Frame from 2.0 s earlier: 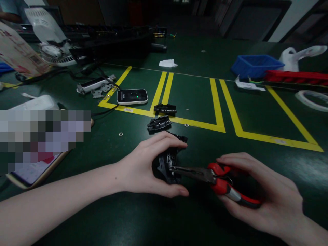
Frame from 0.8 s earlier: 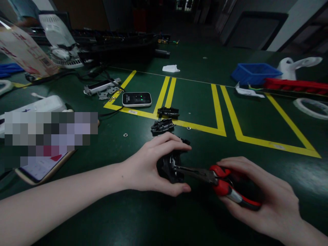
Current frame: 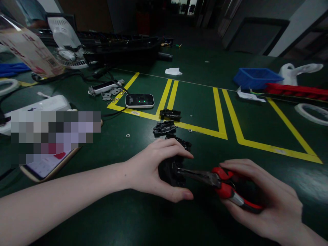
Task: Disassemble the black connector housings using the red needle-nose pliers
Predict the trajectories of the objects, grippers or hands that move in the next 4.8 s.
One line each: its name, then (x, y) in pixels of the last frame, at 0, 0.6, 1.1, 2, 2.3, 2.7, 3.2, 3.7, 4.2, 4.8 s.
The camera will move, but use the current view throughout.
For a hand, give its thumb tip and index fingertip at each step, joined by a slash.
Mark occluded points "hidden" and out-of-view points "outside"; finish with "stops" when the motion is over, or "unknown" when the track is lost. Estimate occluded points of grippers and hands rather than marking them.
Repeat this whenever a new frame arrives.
red needle-nose pliers: (222, 182) (222, 182) (223, 184) (222, 184) (222, 182) (223, 180) (228, 171) (225, 173) (225, 173) (220, 171)
black connector housing: (172, 171) (172, 172) (172, 173) (172, 173) (173, 170) (174, 165) (176, 154) (173, 158) (172, 159) (171, 160)
left hand: (189, 202)/(194, 160) (192, 204)/(195, 162) (188, 199)/(194, 163) (189, 201)/(196, 166) (191, 201)/(196, 159) (190, 192)/(194, 151) (186, 168)/(189, 141) (191, 178)/(190, 150) (190, 181)/(191, 157) (190, 178)/(189, 160)
right hand: (222, 188)/(222, 167) (223, 189)/(220, 169) (225, 192)/(221, 171) (224, 192)/(220, 171) (224, 190)/(220, 169) (225, 189)/(223, 168) (230, 181)/(229, 161) (227, 182)/(227, 163) (227, 183)/(227, 164) (222, 181)/(222, 161)

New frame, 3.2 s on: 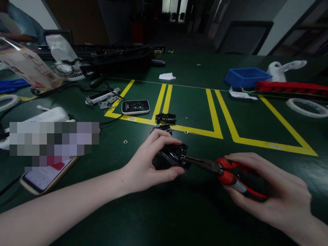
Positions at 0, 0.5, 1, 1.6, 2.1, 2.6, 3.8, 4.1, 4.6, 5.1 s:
red needle-nose pliers: (223, 170) (220, 173) (220, 173) (216, 171) (215, 171) (213, 168) (216, 177) stops
black connector housing: (171, 157) (169, 162) (168, 162) (166, 164) (166, 164) (169, 165) (169, 172) stops
left hand: (182, 170)/(182, 143) (187, 180)/(185, 152) (186, 183)/(185, 159) (186, 179)/(184, 162) (188, 179)/(183, 164) (187, 177)/(181, 164) (188, 191)/(179, 177) (187, 191)/(183, 171) (186, 190)/(185, 164) (188, 191)/(185, 165)
right hand: (226, 180)/(223, 160) (223, 182)/(221, 162) (223, 182)/(221, 163) (218, 181)/(217, 161) (217, 179)/(217, 159) (215, 177)/(211, 155) (218, 182)/(214, 168) (217, 184)/(214, 169) (216, 187)/(211, 171) (217, 186)/(209, 171)

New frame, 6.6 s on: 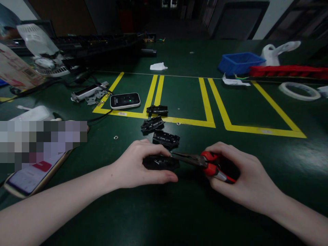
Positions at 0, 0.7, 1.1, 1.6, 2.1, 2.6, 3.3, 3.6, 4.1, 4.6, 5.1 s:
red needle-nose pliers: (209, 163) (208, 166) (210, 163) (208, 165) (208, 164) (208, 166) (208, 165) (208, 165) (210, 162) (212, 157) (210, 160)
black connector housing: (160, 163) (160, 162) (162, 159) (161, 161) (160, 160) (161, 161) (161, 160) (160, 162) (162, 161) (163, 158) (162, 154)
left hand: (180, 179)/(175, 167) (179, 179)/(177, 168) (178, 178)/(175, 155) (180, 178)/(176, 157) (178, 178)/(175, 153) (180, 181)/(177, 161) (178, 180)/(175, 153) (178, 182)/(178, 161) (174, 174)/(178, 151) (171, 167)/(182, 147) (170, 163)/(177, 141)
right hand: (210, 172)/(203, 157) (209, 173)/(202, 159) (210, 172)/(203, 158) (209, 174)/(201, 159) (208, 174)/(202, 159) (208, 173)/(203, 158) (208, 173)/(202, 159) (208, 174)/(202, 159) (210, 171)/(205, 155) (211, 167)/(208, 150) (210, 168)/(206, 152)

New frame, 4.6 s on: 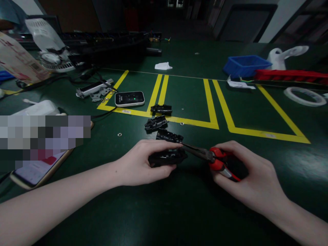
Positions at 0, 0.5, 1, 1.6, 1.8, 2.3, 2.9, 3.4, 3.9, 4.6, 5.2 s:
red needle-nose pliers: (216, 159) (214, 161) (214, 160) (213, 160) (214, 160) (212, 163) (210, 164) (211, 165) (212, 164) (212, 165) (216, 167)
black connector housing: (167, 157) (166, 153) (166, 152) (167, 156) (170, 158) (171, 167) (170, 171) (170, 171) (170, 167) (169, 170) (170, 177)
left hand: (175, 166)/(186, 147) (174, 162)/(182, 141) (179, 166)/(182, 142) (180, 173)/(186, 138) (184, 189)/(185, 138) (184, 201)/(180, 152) (187, 203)/(178, 158) (185, 205)/(177, 158) (183, 202)/(181, 152) (178, 203)/(179, 157) (174, 213)/(184, 163)
right hand: (214, 168)/(211, 151) (213, 169)/(210, 153) (213, 169)/(212, 152) (210, 168)/(210, 151) (212, 169)/(211, 153) (212, 171)/(209, 155) (211, 172)/(206, 156) (211, 173)/(208, 157) (212, 173)/(206, 158) (212, 175)/(207, 158) (214, 176)/(205, 163)

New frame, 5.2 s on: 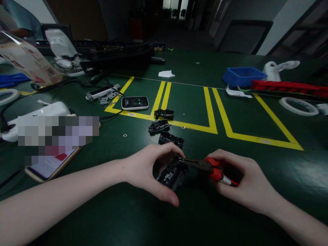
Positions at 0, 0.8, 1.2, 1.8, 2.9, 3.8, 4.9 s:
red needle-nose pliers: (214, 169) (220, 180) (217, 181) (255, 137) (300, 224) (214, 226) (233, 173)
black connector housing: (172, 174) (173, 203) (177, 189) (186, 181) (227, 126) stops
black connector housing: (171, 140) (171, 140) (171, 140) (171, 140) hidden (171, 144) (172, 157)
left hand: (176, 206)/(185, 163) outside/(192, 192) (182, 238)/(193, 172) (196, 222)/(198, 164) (232, 125)/(235, 116) (173, 152)/(178, 143) (175, 165)/(178, 142)
right hand: (212, 177)/(204, 165) (219, 187)/(207, 172) (214, 185)/(205, 169) (243, 136)/(235, 130) outside/(275, 192) (213, 226)/(208, 204) (221, 172)/(221, 163)

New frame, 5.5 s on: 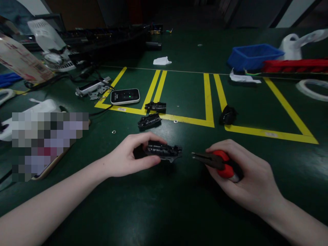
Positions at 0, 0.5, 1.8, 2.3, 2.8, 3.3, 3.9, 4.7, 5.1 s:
red needle-nose pliers: (221, 163) (220, 169) (209, 169) (209, 170) (209, 172) (210, 174) (214, 171) (210, 172) (210, 173)
black connector housing: (163, 151) (164, 163) (155, 168) (156, 170) (157, 172) (157, 177) (155, 175) (159, 175) (159, 176)
left hand: (160, 157)/(166, 145) (156, 161)/(169, 155) (173, 184)/(165, 160) (172, 187)/(165, 162) (173, 191)/(169, 164) (171, 199)/(173, 176) (169, 200)/(172, 179) (172, 193)/(177, 173) (173, 195)/(177, 177)
right hand: (209, 164)/(207, 156) (209, 169)/(207, 163) (200, 183)/(206, 161) (198, 181)/(205, 162) (197, 181)/(204, 165) (199, 179)/(203, 167) (203, 175)/(207, 164) (199, 176)/(203, 164) (199, 177)/(204, 165)

